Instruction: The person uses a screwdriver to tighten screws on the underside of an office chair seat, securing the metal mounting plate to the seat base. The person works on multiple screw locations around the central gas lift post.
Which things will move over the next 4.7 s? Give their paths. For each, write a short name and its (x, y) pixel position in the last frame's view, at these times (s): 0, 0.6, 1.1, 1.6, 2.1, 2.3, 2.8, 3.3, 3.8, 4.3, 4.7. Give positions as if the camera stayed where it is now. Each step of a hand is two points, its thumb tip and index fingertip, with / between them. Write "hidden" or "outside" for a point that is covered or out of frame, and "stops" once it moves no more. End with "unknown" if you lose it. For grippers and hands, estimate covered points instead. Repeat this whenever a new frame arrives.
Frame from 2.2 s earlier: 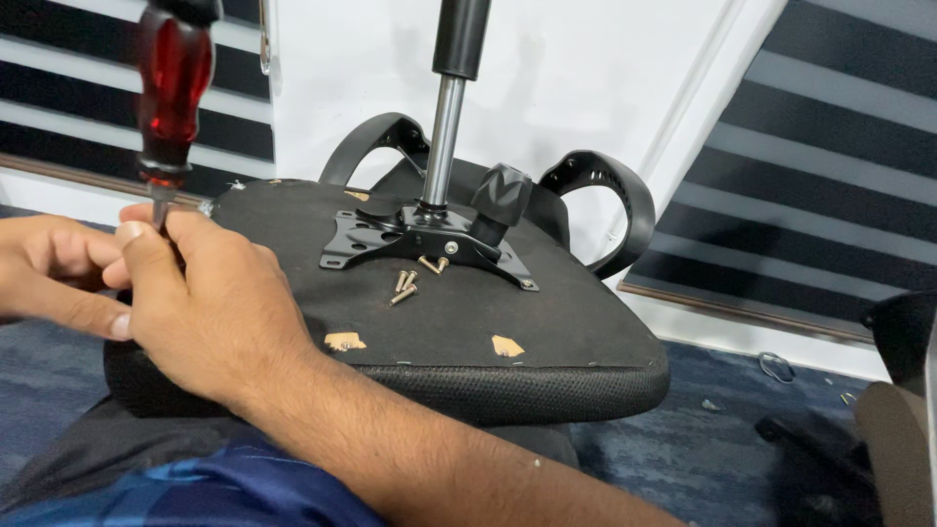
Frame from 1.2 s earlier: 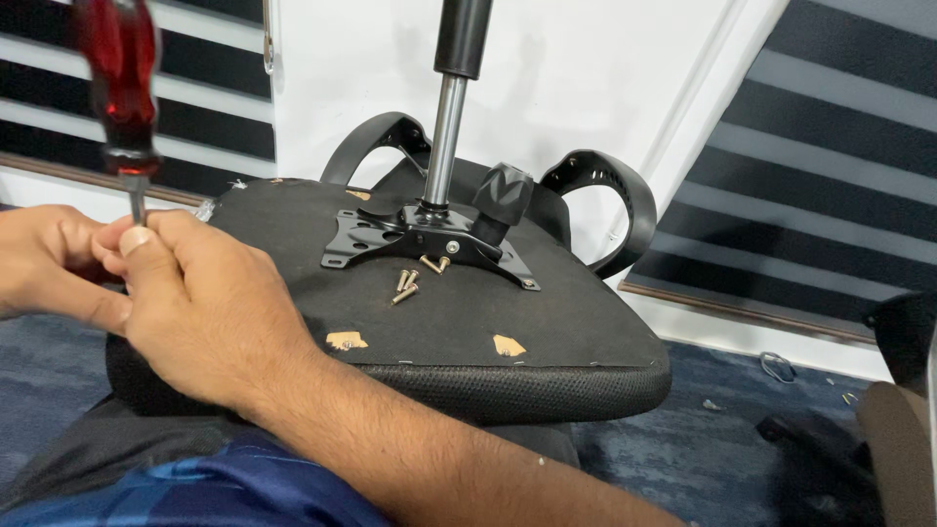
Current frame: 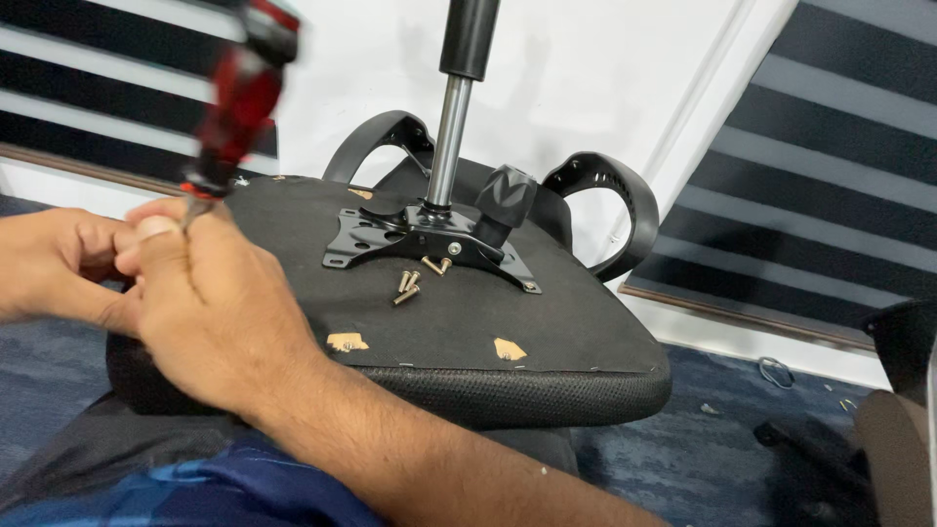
red and black screwdriver: (217, 161) (300, 178) (269, 186) (279, 191) (278, 191) (279, 190) (280, 189) (283, 190) (273, 186) (237, 196) (243, 185)
single brass screw: hidden hidden hidden (147, 307) (146, 314) (145, 316) (147, 304) (150, 319) (152, 331) (151, 318) (150, 306)
left hand: (153, 331)/(162, 299) (162, 324)/(161, 309) (187, 330)/(168, 317) (153, 330)/(157, 306) (182, 322)/(157, 310) (147, 341)/(171, 313) (167, 329)/(129, 305) (163, 323)/(114, 322) (168, 323)/(155, 306) (166, 333)/(174, 300) (149, 321)/(157, 299)
right hand: (158, 230)/(146, 235) (236, 224)/(226, 246) (215, 248)/(220, 286) (218, 248)/(217, 270) (212, 248)/(220, 290) (216, 244)/(213, 272) (215, 245)/(216, 271) (219, 248)/(217, 277) (198, 243)/(199, 277) (162, 268)/(196, 299) (192, 256)/(219, 280)

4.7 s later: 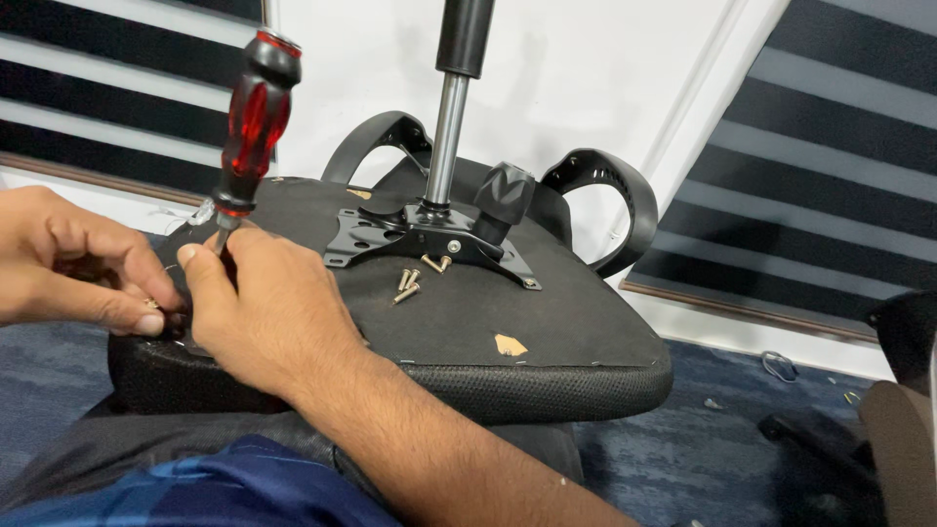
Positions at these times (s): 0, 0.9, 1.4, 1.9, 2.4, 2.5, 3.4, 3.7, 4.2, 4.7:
red and black screwdriver: (239, 183) (263, 188) (265, 191) (266, 186) (271, 187) (274, 182) (474, 121) (529, 85) (489, 278) (442, 295)
single brass screw: (151, 306) (152, 309) (150, 332) (149, 313) (146, 323) (162, 320) (251, 300) (311, 290) hidden hidden
left hand: (150, 321)/(157, 299) (150, 317)/(161, 301) (180, 327)/(135, 311) (141, 324)/(159, 309) (188, 292)/(148, 302) (187, 277)/(157, 277) (300, 275)/(235, 294) (357, 280)/(308, 291) (388, 279)/(379, 263) (399, 286)/(408, 236)
right hand: (190, 254)/(218, 278) (187, 260)/(227, 297) (189, 254)/(234, 292) (186, 259)/(229, 300) (200, 251)/(235, 294) (209, 240)/(237, 281) (441, 120)/(442, 152) (496, 74)/(498, 111) (479, 297)/(493, 275) (434, 310)/(448, 295)

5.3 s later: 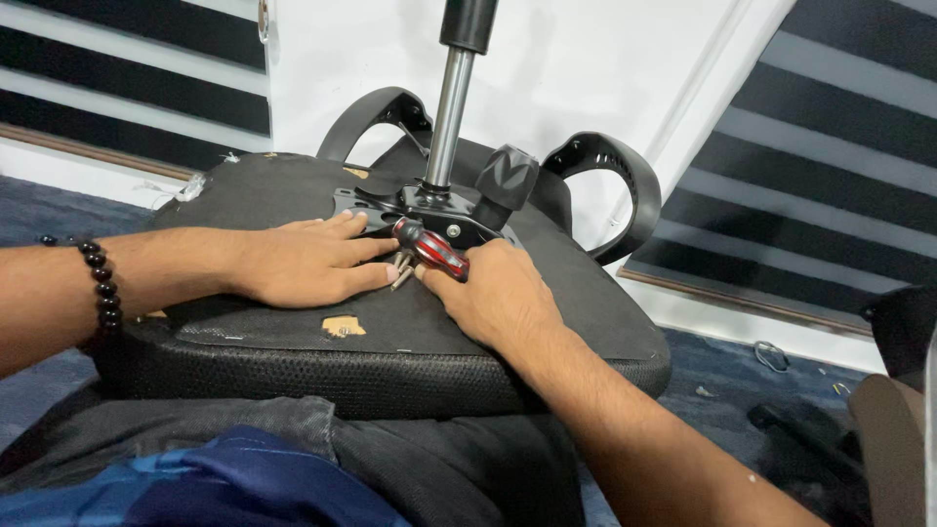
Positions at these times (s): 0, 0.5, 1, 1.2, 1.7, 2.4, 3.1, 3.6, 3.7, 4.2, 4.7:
red and black screwdriver: (451, 263) (430, 246) (416, 239) (410, 244) (416, 244) (408, 258) (423, 276) (422, 295) (423, 295) (421, 290) (440, 267)
bunch of brass screws: (403, 269) (403, 269) (396, 267) (391, 270) hidden hidden hidden hidden hidden hidden (269, 217)
left hand: (382, 272)/(383, 240) (370, 286)/(384, 256) (383, 287)/(389, 258) (389, 287)/(404, 241) (407, 295)/(385, 277) (391, 295)/(391, 284) (392, 303)/(400, 282) (374, 302)/(329, 317) (374, 299)/(332, 315) (381, 309)/(337, 324) (332, 203)/(295, 201)
right hand: (426, 279)/(453, 285) (421, 259)/(428, 247) (417, 257)/(422, 250) (408, 257)/(401, 235) (413, 260)/(404, 238) (404, 275)/(405, 257) (411, 293)/(423, 282) (413, 313)/(426, 294) (412, 310)/(427, 297) (414, 306)/(431, 299) (425, 274)/(437, 268)

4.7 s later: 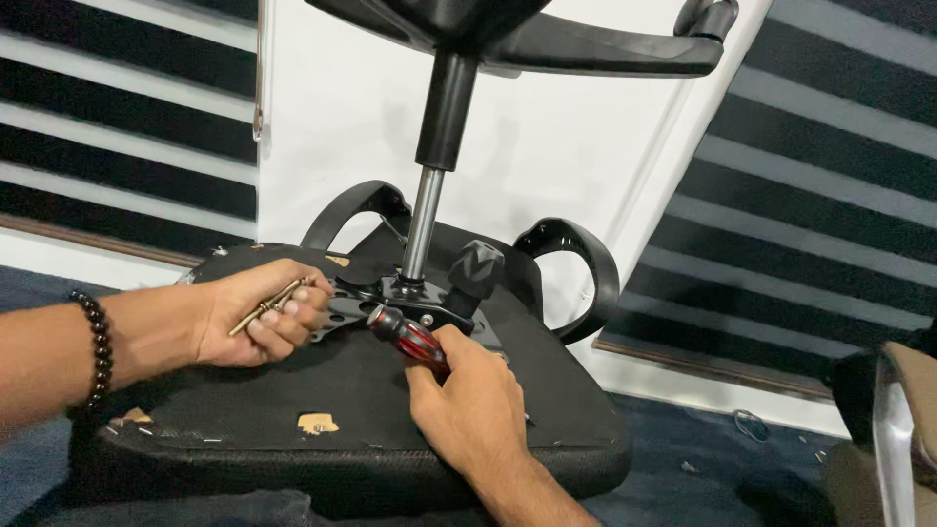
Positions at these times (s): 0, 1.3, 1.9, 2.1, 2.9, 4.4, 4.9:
red and black screwdriver: (427, 351) (421, 381) (463, 366) (421, 386) (431, 397) (464, 386) (416, 367)
black office chair: (387, 362) (387, 362) (387, 362) (387, 362) (402, 360) (392, 342) (391, 342)
bunch of brass screws: (269, 305) (201, 312) hidden hidden hidden hidden hidden
left hand: (328, 288)/(295, 290) (243, 224)/(216, 239) (184, 253)/(186, 304) (194, 257)/(180, 304) (213, 269)/(202, 326) (213, 282)/(165, 335) (234, 243)/(217, 285)
right hand: (413, 360)/(425, 352) (418, 388)/(428, 375) (462, 366)/(468, 355) (416, 388)/(422, 372) (420, 398)/(427, 383) (464, 383)/(470, 370) (408, 380)/(423, 348)

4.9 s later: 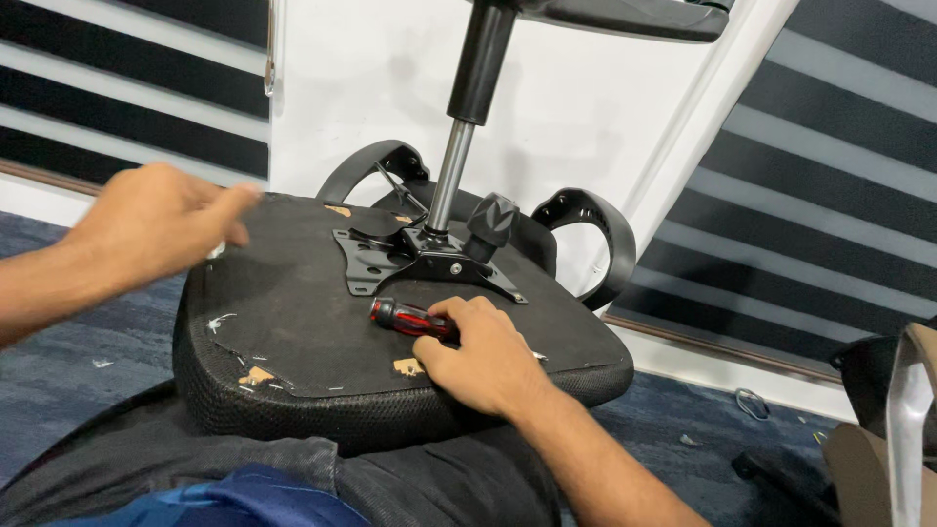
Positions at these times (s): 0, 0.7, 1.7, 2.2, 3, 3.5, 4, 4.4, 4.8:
red and black screwdriver: (439, 328) (456, 331) (456, 331) (456, 331) (456, 331) (436, 314) (410, 330) (302, 318) (226, 317)
bunch of brass screws: hidden hidden (60, 157) (155, 184) hidden hidden hidden (132, 308) (137, 305)
left hand: (248, 202)/(228, 245) (407, 282)/(371, 324) outside/(287, 93) (261, 9)/(262, 80) (282, 209)/(253, 233) (311, 273)/(276, 269) (241, 246)/(218, 229) (219, 230)/(181, 268) (203, 228)/(175, 255)
right hand: (422, 345)/(436, 316) (609, 177)/(612, 164) (641, 187)/(637, 181) (648, 194)/(640, 186) (408, 421)/(441, 344) (416, 324)/(436, 307) (379, 339)/(413, 334) (251, 330)/(315, 325) (143, 364)/(269, 339)

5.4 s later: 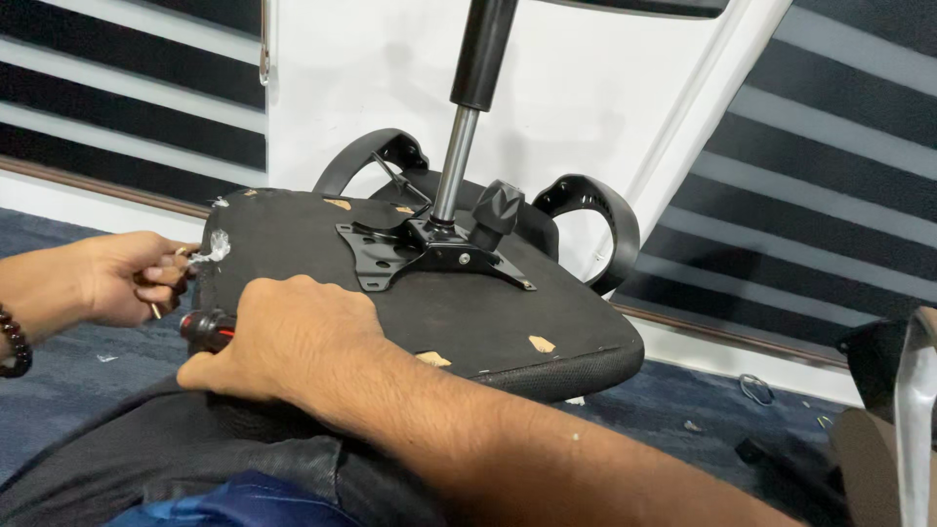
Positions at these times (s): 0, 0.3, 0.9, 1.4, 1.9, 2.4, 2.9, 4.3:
red and black screwdriver: (220, 334) (270, 346) (443, 314) (610, 383) (595, 407) (589, 403) (575, 375) (599, 400)
black office chair: (416, 293) (431, 298) (436, 291) (430, 283) (434, 283) (433, 281) (390, 278) (391, 289)
bunch of brass screws: (161, 285) (163, 289) (163, 245) (171, 259) (179, 271) (178, 277) (71, 308) (47, 302)
left hand: (182, 252)/(189, 251) (188, 259)/(199, 261) (189, 161)/(196, 173) (256, 203)/(244, 205) (242, 200)/(212, 240) (247, 202)/(219, 242) (186, 209)/(163, 270) (171, 222)/(144, 273)
right hand: (190, 383)/(272, 360) (246, 396)/(314, 366) (388, 328)/(421, 333) (557, 318)/(580, 358) (564, 325)/(570, 367) (559, 327)/(565, 350) (545, 301)/(552, 318) (546, 329)/(547, 344)

